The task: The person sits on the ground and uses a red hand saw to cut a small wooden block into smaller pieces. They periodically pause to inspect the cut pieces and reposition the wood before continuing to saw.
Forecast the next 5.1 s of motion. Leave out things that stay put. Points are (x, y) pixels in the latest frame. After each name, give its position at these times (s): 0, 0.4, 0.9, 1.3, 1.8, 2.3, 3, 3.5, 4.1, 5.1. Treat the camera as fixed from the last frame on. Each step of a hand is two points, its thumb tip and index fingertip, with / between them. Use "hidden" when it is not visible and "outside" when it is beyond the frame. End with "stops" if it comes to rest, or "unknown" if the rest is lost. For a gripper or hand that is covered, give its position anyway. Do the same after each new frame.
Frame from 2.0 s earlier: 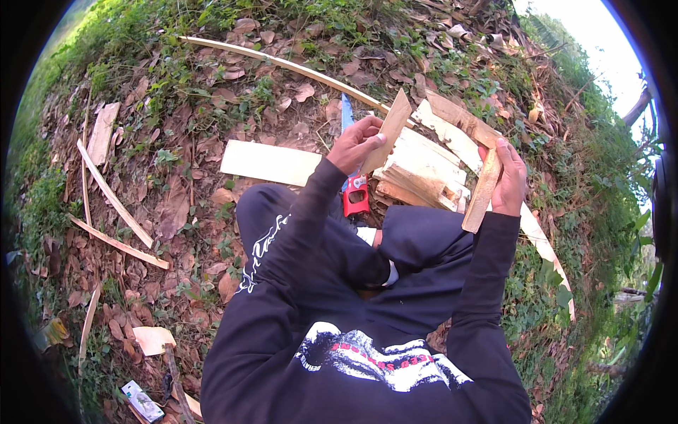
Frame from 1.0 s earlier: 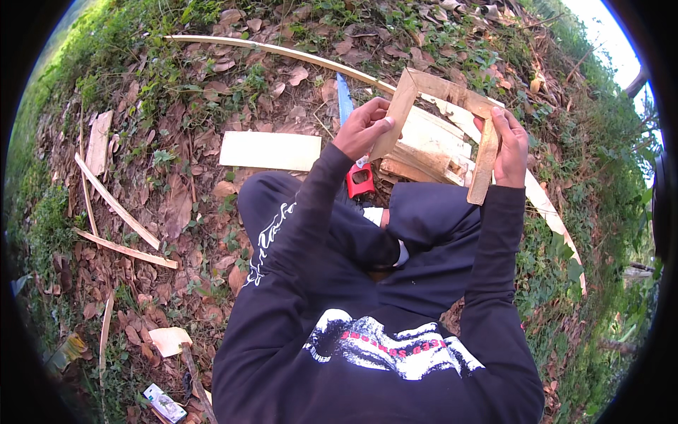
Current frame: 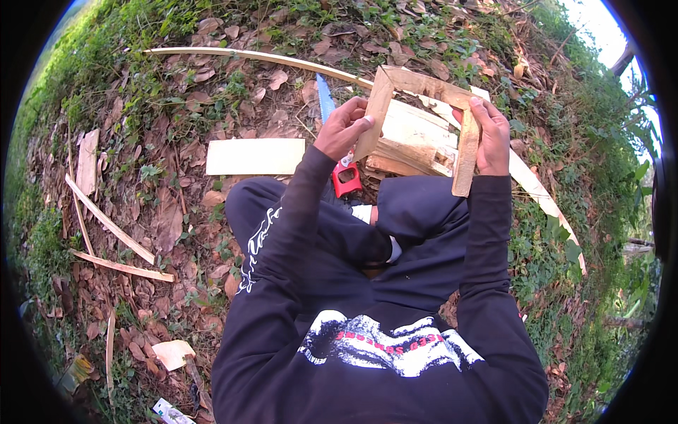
short mitred wooden strip: (374, 112) (374, 112) (373, 113) (374, 114) (374, 113) (372, 112) (336, 89) (341, 89) stops
mitred wooden strip with dark marks: (429, 86) (427, 85) (426, 86) (426, 87) (426, 87) (426, 87) (408, 105) (398, 107) stops
wooden strip with one pointed end: (466, 153) (465, 152) (463, 153) (464, 154) (463, 154) (459, 155) (450, 162) (440, 161) (437, 160) (433, 164)
left hand: (372, 119)/(374, 111) (372, 118)/(373, 111) (370, 119)/(373, 111) (371, 121)/(372, 113) (371, 121)/(372, 112) (370, 119)/(372, 111) (355, 101)/(355, 90) (357, 104)/(359, 95) stops
right hand: (476, 100)/(468, 98) (474, 101)/(465, 97) (473, 101)/(464, 98) (474, 102)/(465, 98) (474, 102)/(465, 100) (471, 103)/(464, 101) (453, 112)/(445, 108) (442, 110)/(435, 108) (446, 109)/(437, 106) (440, 112)/(430, 112)

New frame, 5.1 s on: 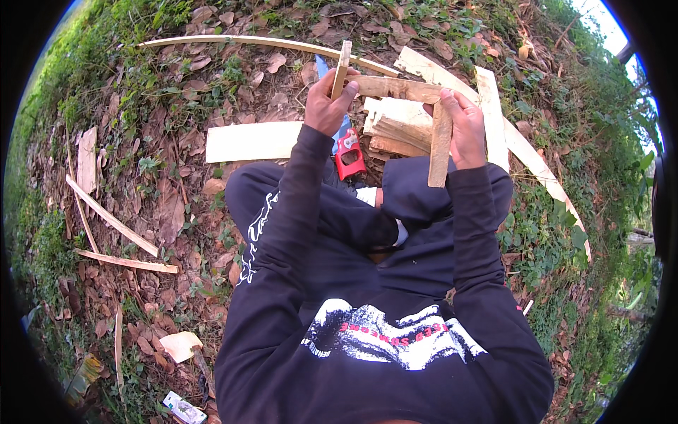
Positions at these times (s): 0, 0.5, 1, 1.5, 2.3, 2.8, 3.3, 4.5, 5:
short mitred wooden strip: (341, 70) (341, 69) (341, 69) (340, 69) (340, 68) (350, 72) (329, 78) (390, 79) (392, 81)
mitred wooden strip with dark marks: (397, 88) (397, 88) (397, 89) (396, 89) (396, 88) (402, 88) (429, 82) (442, 69) (442, 69)
wooden strip with one pointed end: (440, 144) (439, 144) (439, 143) (439, 144) (437, 144) (434, 142) (445, 144) (448, 133) (447, 132)
left hand: (356, 83)/(358, 77) (355, 83)/(357, 76) (355, 83)/(357, 76) (354, 83)/(356, 76) (353, 83)/(355, 76) (362, 88)/(363, 81) (331, 72)/(309, 59) (379, 109)/(375, 75) (382, 112)/(380, 80)
right hand: (446, 91)/(436, 91) (445, 92)/(435, 93) (449, 93)/(435, 92) (447, 93)/(433, 92) (450, 95)/(435, 95) (450, 92)/(435, 89) (470, 100)/(461, 93) (482, 93)/(473, 90) (481, 94)/(471, 88)

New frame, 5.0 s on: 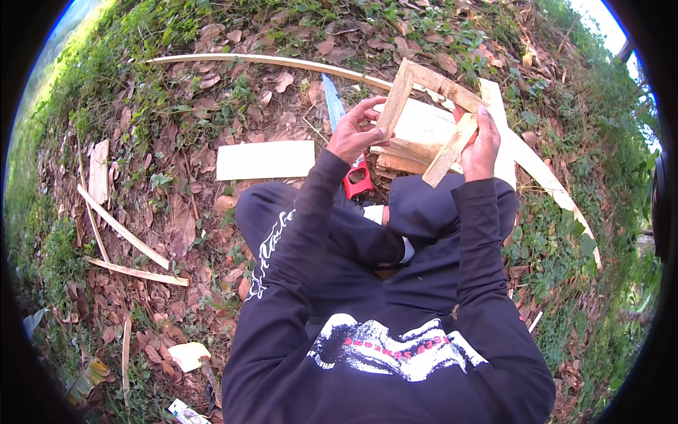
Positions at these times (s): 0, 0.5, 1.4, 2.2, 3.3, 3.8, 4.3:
short mitred wooden strip: (395, 101) (389, 101) (364, 141) (353, 145) stops
mitred wooden strip with dark marks: (444, 86) (439, 85) (406, 109) (397, 109) stops
wooden strip with one pointed end: (450, 149) (447, 149) (432, 167) (424, 168) (425, 165) (425, 164) (433, 160)
left hand: (386, 132)/(383, 100) (382, 133)/(379, 100) (371, 113)/(367, 98) (363, 103)/(364, 104) (359, 102)/(361, 101) stops
right hand: (483, 109)/(473, 103) (479, 110)/(470, 104) (452, 121)/(442, 114) (443, 121)/(433, 114) (446, 114)/(436, 101) (448, 112)/(438, 99) (453, 109)/(437, 102)

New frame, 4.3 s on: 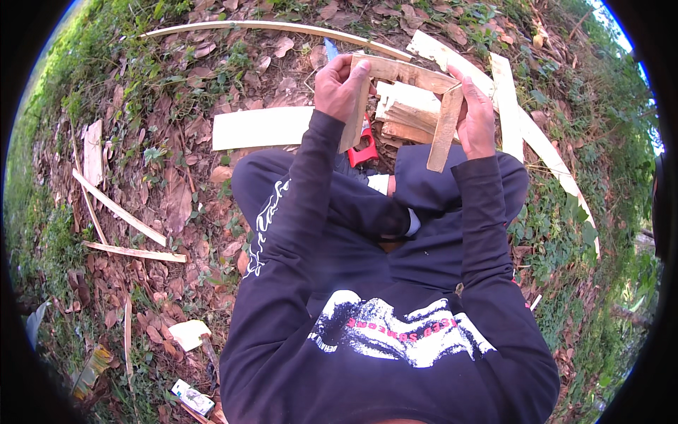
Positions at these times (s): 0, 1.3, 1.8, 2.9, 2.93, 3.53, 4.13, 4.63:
right hand: (468, 77)/(450, 69) (455, 83)/(443, 71) (456, 83)/(442, 71) (466, 78)/(450, 68) stops

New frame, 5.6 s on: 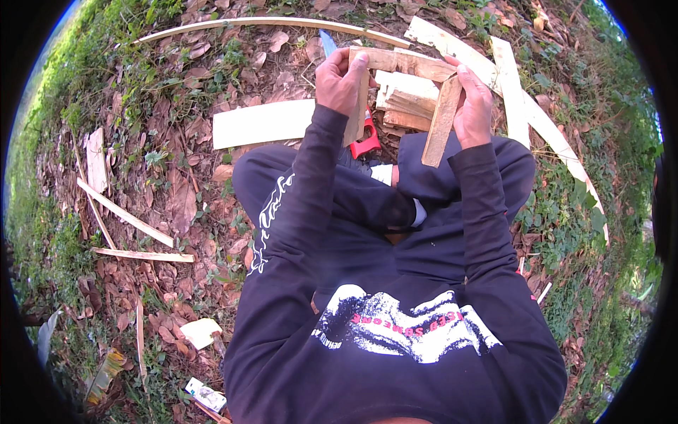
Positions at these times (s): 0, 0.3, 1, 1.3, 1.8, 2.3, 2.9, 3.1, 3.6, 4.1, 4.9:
short mitred wooden strip: (358, 102) (358, 102) (358, 102) (358, 102) (316, 90) (253, 61) stops
mitred wooden strip with dark marks: (403, 63) (403, 63) (402, 63) (402, 62) (315, 37) (275, 65) stops
wooden strip with one pointed end: (441, 121) (441, 121) (441, 121) (441, 121) (441, 141) (391, 223) (451, 113) (446, 113) (433, 107) (416, 91) hidden
hand saw with red handle and blue blade: (366, 138) (366, 138) (366, 138) (366, 138) (366, 138) (366, 138) (398, 81) (399, 78) (430, 40) (417, 54) (415, 70)
left hand: (363, 55)/(364, 55) (363, 55)/(365, 56) (363, 55)/(365, 56) (364, 55)/(365, 56) (289, 52)/(291, 53) (319, 75)/(311, 78) (379, 151)/(365, 135) (381, 142)/(360, 133) (348, 117)/(352, 117) (396, 119)/(399, 129) (410, 120)/(412, 131)
right hand: (463, 68)/(448, 58) (463, 68)/(448, 58) (463, 69)/(448, 59) (463, 69)/(448, 60) (475, 100)/(461, 92) (392, 221)/(383, 217) (425, 96)/(432, 84) (420, 98)/(425, 87) (417, 72)/(416, 81) stops

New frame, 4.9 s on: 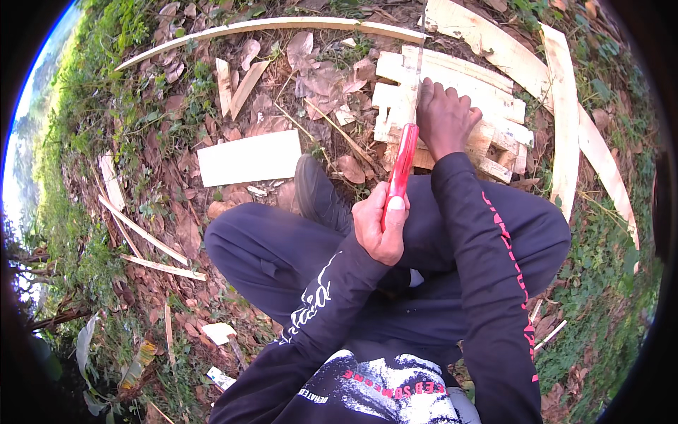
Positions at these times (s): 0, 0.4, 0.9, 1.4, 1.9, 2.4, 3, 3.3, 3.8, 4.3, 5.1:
hand saw with red handle and blue blade: (412, 114) (409, 116) (396, 127) (391, 130) (384, 125) (383, 137) (401, 134) (405, 134) (404, 134) (390, 146) (384, 150)
left hand: (398, 199)/(403, 206) (410, 202)/(413, 208) (401, 212)/(404, 215) (407, 212)/(408, 211) (401, 201)/(401, 201) (391, 215)/(394, 219) (381, 210)/(387, 221) (384, 213)/(388, 224) (399, 214)/(399, 222) (395, 223)/(397, 221) (390, 223)/(394, 223)

